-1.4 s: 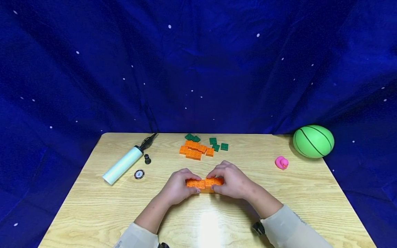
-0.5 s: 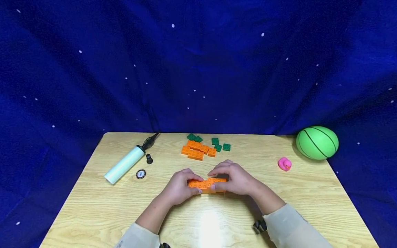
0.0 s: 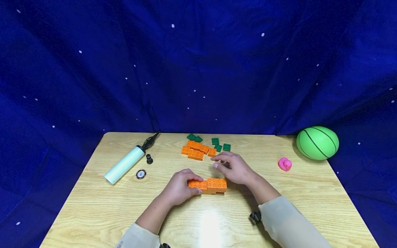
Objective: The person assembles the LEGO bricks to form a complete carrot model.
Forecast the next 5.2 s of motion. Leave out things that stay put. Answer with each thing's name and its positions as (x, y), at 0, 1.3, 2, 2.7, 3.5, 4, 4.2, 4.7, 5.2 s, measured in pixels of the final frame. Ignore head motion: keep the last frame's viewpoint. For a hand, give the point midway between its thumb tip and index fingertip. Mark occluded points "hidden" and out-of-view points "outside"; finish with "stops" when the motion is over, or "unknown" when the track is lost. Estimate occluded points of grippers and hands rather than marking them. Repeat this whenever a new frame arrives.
orange square LEGO brick: (212, 152) (212, 152) (212, 156) (210, 160) (204, 171) (202, 180) stops
right hand: (215, 160) (213, 151) (214, 153) (211, 157) (207, 168) (204, 178) (205, 180) (205, 181) (204, 183)

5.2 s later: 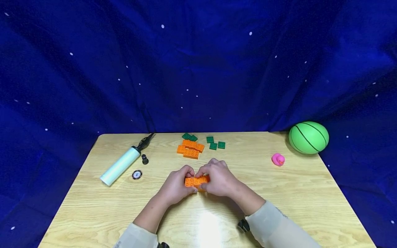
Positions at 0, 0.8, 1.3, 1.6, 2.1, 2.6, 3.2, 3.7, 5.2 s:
orange square LEGO brick: (187, 154) (187, 154) (187, 154) (187, 154) (187, 154) (187, 154) (187, 154) (187, 154) (186, 168)
left hand: (199, 181) (198, 181) (198, 180) (197, 179) (187, 175) (188, 159) (190, 151) (192, 153) (192, 166)
right hand: (200, 181) (209, 178) (216, 179) stops

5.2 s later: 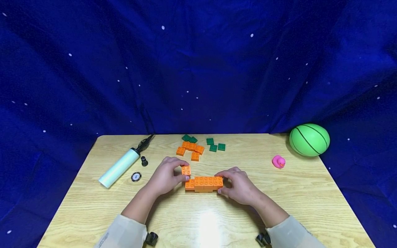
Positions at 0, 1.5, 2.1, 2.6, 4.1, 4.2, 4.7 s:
orange square LEGO brick: (186, 170) (189, 181) stops
left hand: (192, 169) (195, 180) (195, 181) (194, 180) (185, 151) stops

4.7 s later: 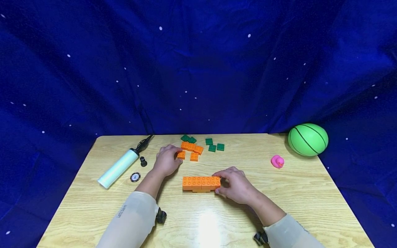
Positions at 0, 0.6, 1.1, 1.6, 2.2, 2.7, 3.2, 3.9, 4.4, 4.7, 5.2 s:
orange square LEGO brick: (181, 155) (182, 159) (182, 162) (185, 165) (186, 172) (190, 178) stops
left hand: (185, 153) (186, 159) (186, 160) (189, 163) (191, 170) (194, 177) (194, 178) (194, 178) (195, 178) (195, 178) (192, 167)

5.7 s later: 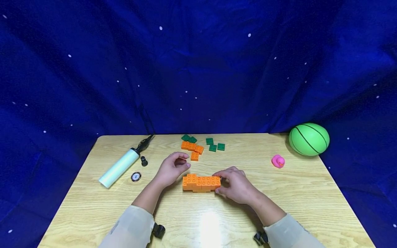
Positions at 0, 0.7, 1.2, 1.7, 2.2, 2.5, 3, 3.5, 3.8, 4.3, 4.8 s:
orange square LEGO brick: (195, 156) (195, 156) (195, 157) (194, 158) (193, 158) (193, 159) (194, 163) (199, 169) (200, 173) (201, 178) (201, 179)
left hand: (192, 160) (196, 155) (197, 156) (196, 157) (196, 157) (197, 158) (197, 162) (202, 168) (205, 172) (204, 177) (204, 178)

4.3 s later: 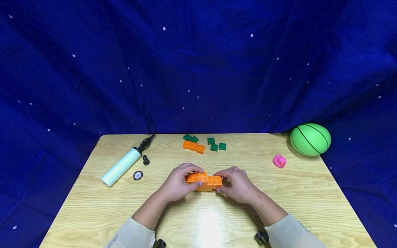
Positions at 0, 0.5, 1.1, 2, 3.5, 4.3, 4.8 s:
left hand: (205, 176) (205, 177) (206, 176) (205, 176) (190, 179) stops
right hand: (217, 180) (217, 181) (217, 181) (216, 180) (215, 166) (206, 151) (202, 149)

